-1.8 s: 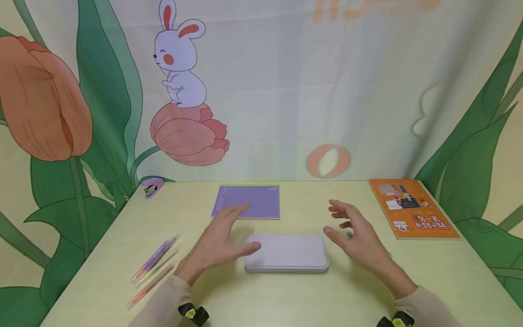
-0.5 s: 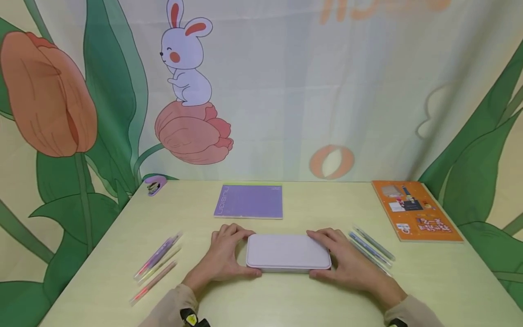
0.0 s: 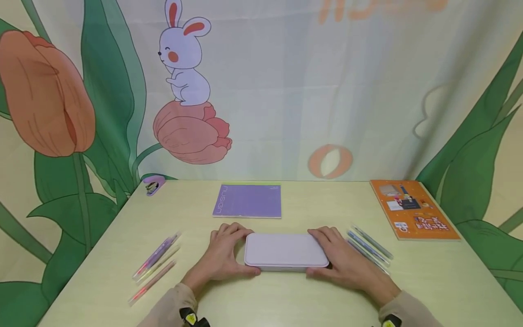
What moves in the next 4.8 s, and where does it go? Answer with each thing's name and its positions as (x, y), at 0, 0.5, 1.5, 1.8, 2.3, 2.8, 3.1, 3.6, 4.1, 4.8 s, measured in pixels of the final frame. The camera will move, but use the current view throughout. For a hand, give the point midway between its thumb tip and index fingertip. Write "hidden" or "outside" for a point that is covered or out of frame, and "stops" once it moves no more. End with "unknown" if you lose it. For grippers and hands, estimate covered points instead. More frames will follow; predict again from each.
pale lilac pencil case: (286, 252) (286, 251) (286, 249) (286, 247) (285, 241) (284, 238) stops
right hand: (302, 243) (305, 235) (321, 227) (319, 226) (314, 228) (311, 237) (309, 238) (310, 239) (331, 219) (365, 208)

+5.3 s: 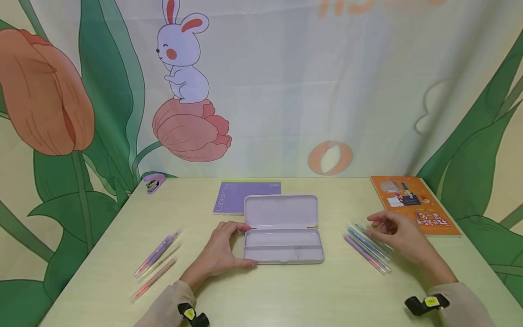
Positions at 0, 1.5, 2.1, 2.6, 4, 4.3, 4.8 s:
gray-green pen: (372, 237) (353, 216) (292, 225) (275, 247) (272, 255) stops
right hand: (359, 221) (340, 212) (287, 221) (271, 240) (294, 215) (319, 204) (350, 215)

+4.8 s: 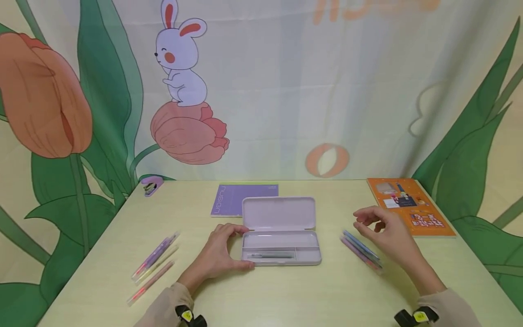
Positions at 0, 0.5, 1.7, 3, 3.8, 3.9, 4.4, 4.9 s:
blue pen: (362, 246) (362, 246) (369, 239) (296, 230) (270, 251) (270, 252) (270, 258) (270, 258)
right hand: (347, 216) (355, 229) (359, 238) (293, 227) (270, 250) (270, 250) (275, 241) (288, 219)

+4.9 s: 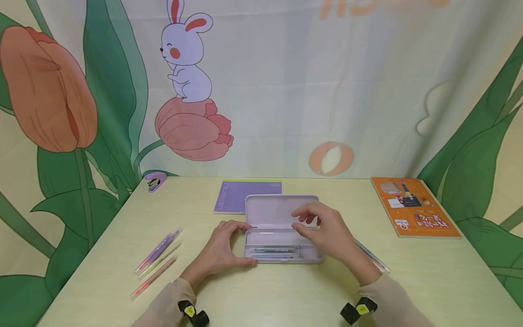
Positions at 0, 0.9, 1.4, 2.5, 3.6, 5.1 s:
teal-green pen: (373, 256) (373, 256) (373, 256) (364, 248) (365, 246) (295, 228)
right hand: (291, 217) (339, 196) (355, 207) (356, 238) (356, 241) (290, 223)

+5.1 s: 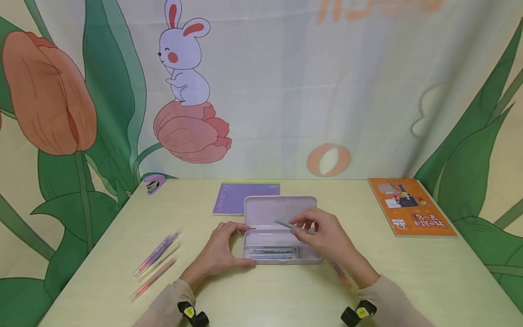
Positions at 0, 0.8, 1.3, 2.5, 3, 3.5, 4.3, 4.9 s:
teal-green pen: (293, 228) (267, 250) (272, 254) stops
purple and pink pen: (342, 273) (342, 273) (342, 273) (342, 273) (342, 273) (336, 268) (345, 243) (299, 229)
right hand: (289, 223) (267, 240) (279, 226) (326, 221) (328, 245) (327, 256) (333, 236) (292, 224)

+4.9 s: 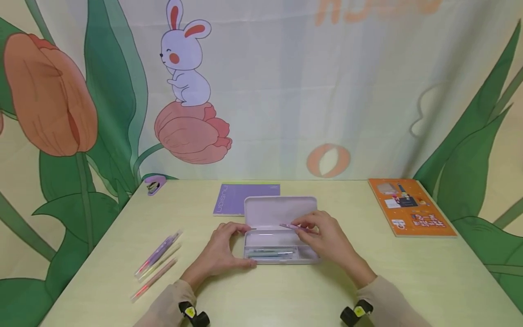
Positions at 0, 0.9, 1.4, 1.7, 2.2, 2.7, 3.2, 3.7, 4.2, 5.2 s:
purple and pink pen: (300, 229) (287, 241) stops
left hand: (253, 240) (253, 240) (254, 240) (254, 239) (253, 240) (254, 239) (253, 240) (237, 231) (189, 234) (165, 276)
right hand: (292, 224) (289, 223) (305, 211) (314, 215) (308, 231) stops

